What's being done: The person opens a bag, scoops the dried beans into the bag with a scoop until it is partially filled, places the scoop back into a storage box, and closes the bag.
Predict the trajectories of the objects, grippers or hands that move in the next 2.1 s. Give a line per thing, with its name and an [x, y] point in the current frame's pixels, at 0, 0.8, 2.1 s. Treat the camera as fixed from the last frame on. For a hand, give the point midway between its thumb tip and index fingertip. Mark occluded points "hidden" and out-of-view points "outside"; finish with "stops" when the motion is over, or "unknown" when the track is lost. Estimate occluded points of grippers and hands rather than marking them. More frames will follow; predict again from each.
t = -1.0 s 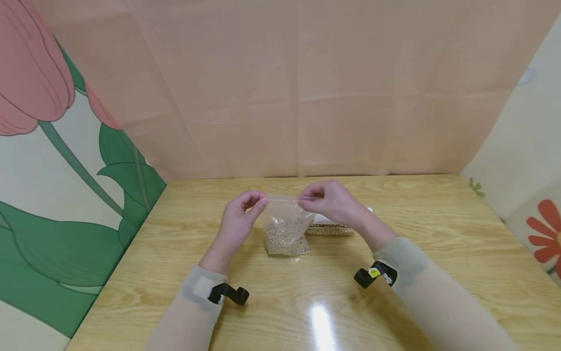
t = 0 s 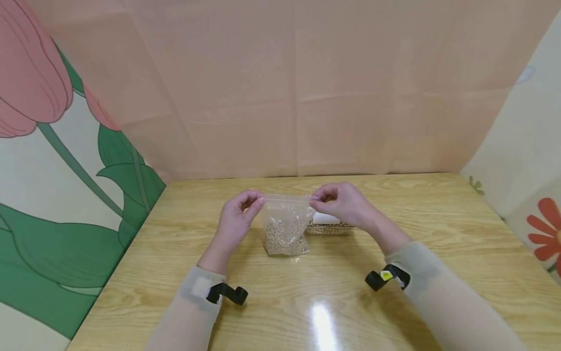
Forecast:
clear zip bag of dried beans: [287, 227] [286, 228] [277, 216]
left hand: [274, 200] [273, 200] [266, 186]
right hand: [322, 204] [326, 204] [309, 187]

